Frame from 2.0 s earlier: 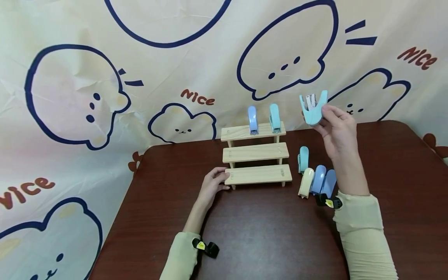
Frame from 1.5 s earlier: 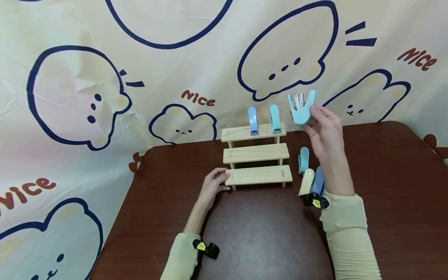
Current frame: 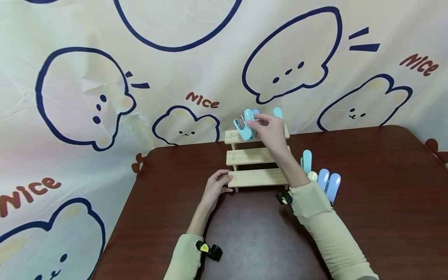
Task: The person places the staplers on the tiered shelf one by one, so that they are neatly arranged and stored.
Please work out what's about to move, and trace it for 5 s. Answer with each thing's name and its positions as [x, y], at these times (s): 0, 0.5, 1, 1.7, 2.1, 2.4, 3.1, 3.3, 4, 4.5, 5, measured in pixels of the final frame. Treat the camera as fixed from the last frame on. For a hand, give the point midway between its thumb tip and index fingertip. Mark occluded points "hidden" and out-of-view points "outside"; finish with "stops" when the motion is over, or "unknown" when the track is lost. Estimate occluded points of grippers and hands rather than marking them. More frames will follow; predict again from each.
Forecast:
teal stapler: [246, 128] [236, 125] stops
right hand: [244, 119] [230, 118] [226, 120] [225, 122] [226, 120] [232, 123] [290, 137] [300, 136] [308, 140] [305, 146] [304, 150]

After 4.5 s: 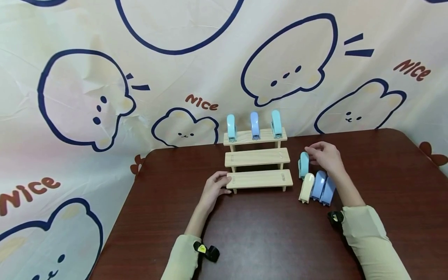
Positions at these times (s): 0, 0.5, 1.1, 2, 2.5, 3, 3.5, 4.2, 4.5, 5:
teal stapler: [304, 165] [304, 165] [304, 165] [303, 164] [304, 162] [305, 162] [305, 155] [303, 148] [297, 150] [291, 151]
right hand: [303, 148] [301, 152] [301, 153] [298, 158] [299, 156] [300, 157] [300, 150] [299, 142] [293, 144] [287, 145]

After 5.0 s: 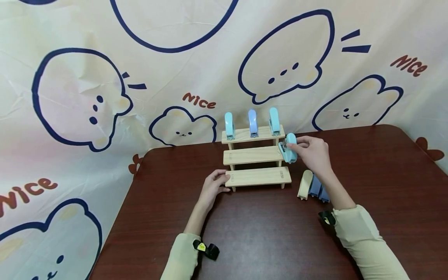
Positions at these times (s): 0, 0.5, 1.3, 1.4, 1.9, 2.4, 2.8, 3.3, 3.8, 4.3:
right hand: [285, 142] [283, 144] [281, 145] [280, 145] [281, 144] [286, 140] [294, 144] [305, 159] [311, 174] [313, 173]

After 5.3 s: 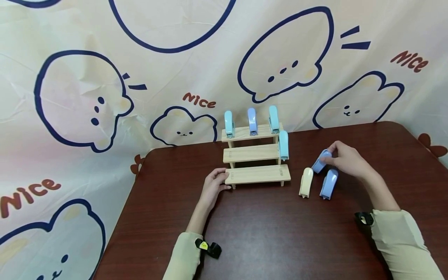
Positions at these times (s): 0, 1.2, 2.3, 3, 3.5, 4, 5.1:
blue stapler: [321, 162] [343, 143] [318, 135] [288, 137] [269, 142] [258, 148] [257, 153]
right hand: [320, 155] [345, 120] [314, 114] [287, 120] [266, 128] [253, 138] [252, 142]

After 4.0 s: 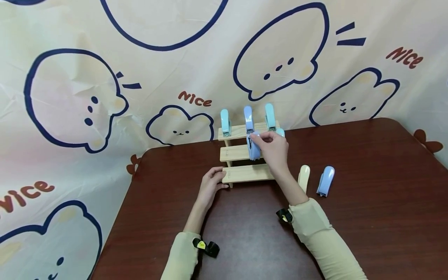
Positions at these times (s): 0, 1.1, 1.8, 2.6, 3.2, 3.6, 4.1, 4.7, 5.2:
right hand: [249, 136] [248, 140] [248, 142] [249, 142] [249, 140] [248, 143] [249, 137] [287, 137] [295, 140]

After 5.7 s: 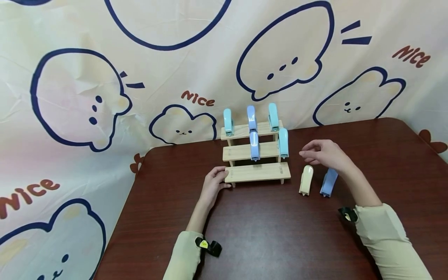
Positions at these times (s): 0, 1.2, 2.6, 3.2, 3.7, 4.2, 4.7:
cream stapler: [306, 180] [306, 179] [308, 165] [309, 163] [311, 153] [311, 141] [313, 131]
right hand: [296, 153] [296, 167] [300, 159] [302, 157] [308, 146] [310, 134] [314, 123]

